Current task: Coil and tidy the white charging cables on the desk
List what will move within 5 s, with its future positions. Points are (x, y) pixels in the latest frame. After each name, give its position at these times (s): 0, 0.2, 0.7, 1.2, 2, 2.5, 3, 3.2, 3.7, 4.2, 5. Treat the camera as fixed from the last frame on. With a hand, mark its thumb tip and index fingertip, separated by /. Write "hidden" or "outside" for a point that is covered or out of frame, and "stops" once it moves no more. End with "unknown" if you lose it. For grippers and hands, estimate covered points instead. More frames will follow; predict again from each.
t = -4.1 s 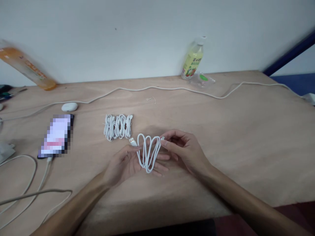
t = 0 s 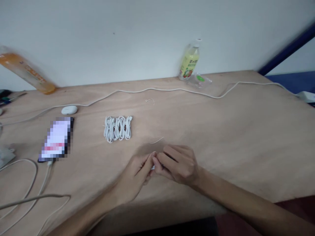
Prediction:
white charging cable: (153, 167) (156, 159) (151, 151) (153, 152) (154, 153) (154, 153) (154, 154) (154, 153) (156, 151) hidden hidden
left hand: (158, 152)/(151, 173) (155, 154)/(155, 168) (151, 153)/(154, 159) (151, 154)/(154, 156) (153, 154)/(158, 164) (152, 156)/(154, 154) (152, 151)/(156, 160) (152, 153)/(155, 157) (155, 156)/(155, 161) (157, 156)/(155, 173) (157, 156)/(155, 175)
right hand: (156, 157)/(161, 167) (158, 144)/(159, 158) (155, 138)/(157, 151) (156, 139)/(159, 156) (155, 143)/(159, 156) (154, 139)/(163, 155) (151, 142)/(158, 153) (154, 138)/(161, 154) (155, 138)/(167, 155) (156, 151)/(164, 164) (154, 155)/(162, 159)

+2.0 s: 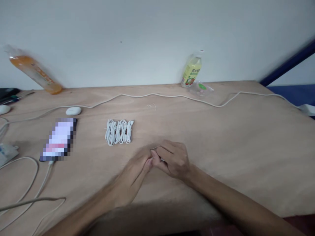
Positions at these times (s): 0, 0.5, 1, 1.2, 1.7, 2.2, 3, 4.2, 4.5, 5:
white charging cable: (152, 158) (153, 159) (152, 160) (153, 158) (155, 157) hidden hidden (137, 137) (141, 141) (145, 143)
white twist tie: (157, 147) (157, 147) (157, 147) (157, 147) (157, 147) (157, 147) (157, 147) (154, 148) (143, 148) (142, 147)
left hand: (151, 160)/(156, 171) (151, 162)/(152, 160) (150, 157)/(154, 166) (151, 158)/(153, 163) (154, 162)/(154, 167) (155, 163)/(153, 180) (155, 163)/(153, 182) (135, 138)/(135, 152) (139, 144)/(139, 158) (142, 146)/(145, 160)
right hand: (154, 150)/(158, 163) (153, 145)/(161, 161) (150, 148)/(157, 159) (153, 144)/(160, 160) (155, 144)/(165, 162) (155, 157)/(162, 171) (152, 161)/(161, 165) (158, 146)/(159, 148) (145, 148)/(147, 151) (143, 148)/(148, 152)

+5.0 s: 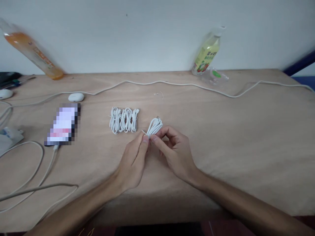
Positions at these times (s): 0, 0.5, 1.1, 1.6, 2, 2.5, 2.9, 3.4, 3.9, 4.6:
white charging cable: (151, 131) (152, 133) (151, 138) (153, 143) (154, 140) (156, 134) (155, 133) (152, 132) (151, 133) (154, 132)
white twist tie: (148, 135) (148, 137) (148, 138) (154, 140) (154, 135) stops
left hand: (148, 134)/(151, 149) (147, 133)/(147, 151) (151, 136)/(147, 148) (155, 141)/(147, 155) (150, 135)/(154, 155) (155, 136)/(159, 135) (153, 136)/(156, 135) (154, 134)/(151, 131) (155, 133)/(156, 135) (150, 136)/(156, 134)
right hand: (150, 137)/(155, 141) (149, 140)/(156, 144) (150, 141)/(157, 146) (154, 149)/(156, 151) (154, 144)/(156, 147) (158, 136)/(154, 139) (155, 136)/(162, 134) (157, 133)/(158, 135) (156, 133)/(157, 139) (155, 132)/(154, 140)

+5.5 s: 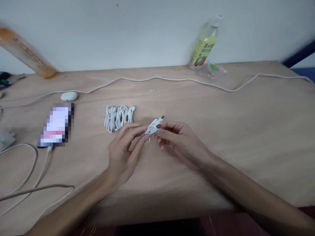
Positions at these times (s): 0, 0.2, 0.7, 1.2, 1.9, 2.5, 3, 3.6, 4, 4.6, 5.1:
left hand: (146, 135)/(152, 130) (149, 139)/(153, 134) (152, 139)/(151, 130) (151, 138)/(149, 130) (149, 135)/(146, 128) (152, 136)/(149, 131) (147, 135)/(144, 129) (148, 135)/(144, 129) (150, 135)/(147, 129) (150, 134)/(145, 123) (152, 134)/(145, 125)

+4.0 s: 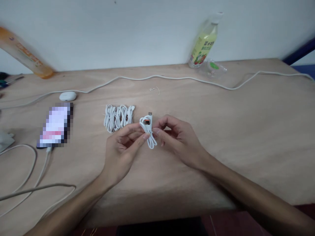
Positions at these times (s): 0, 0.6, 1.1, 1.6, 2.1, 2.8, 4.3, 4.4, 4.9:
white charging cable: (149, 131) (148, 130) (147, 131) (147, 133) (145, 138) stops
left hand: (150, 135)/(147, 128) (150, 134)/(145, 123) (152, 134)/(145, 124) (152, 138)/(145, 127) (150, 141)/(149, 130) (152, 140)/(147, 131) (149, 140)/(150, 136) stops
right hand: (152, 130)/(155, 135) (154, 130)/(153, 134) (153, 132)/(151, 135) (152, 133)/(152, 139) (153, 135)/(152, 141) (149, 133)/(165, 135) (154, 136)/(151, 140) (154, 136)/(151, 142) (156, 136)/(154, 146)

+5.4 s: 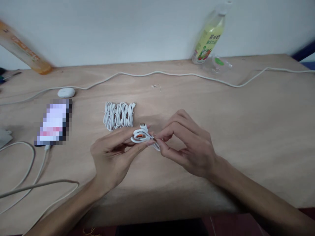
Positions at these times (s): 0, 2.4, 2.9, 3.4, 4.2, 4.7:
white charging cable: (145, 136) (156, 147) (156, 147) (156, 149) (147, 146) (146, 153)
right hand: (159, 137)/(158, 148) (149, 142)/(159, 147) (152, 141)/(161, 149) (151, 139)/(158, 148) stops

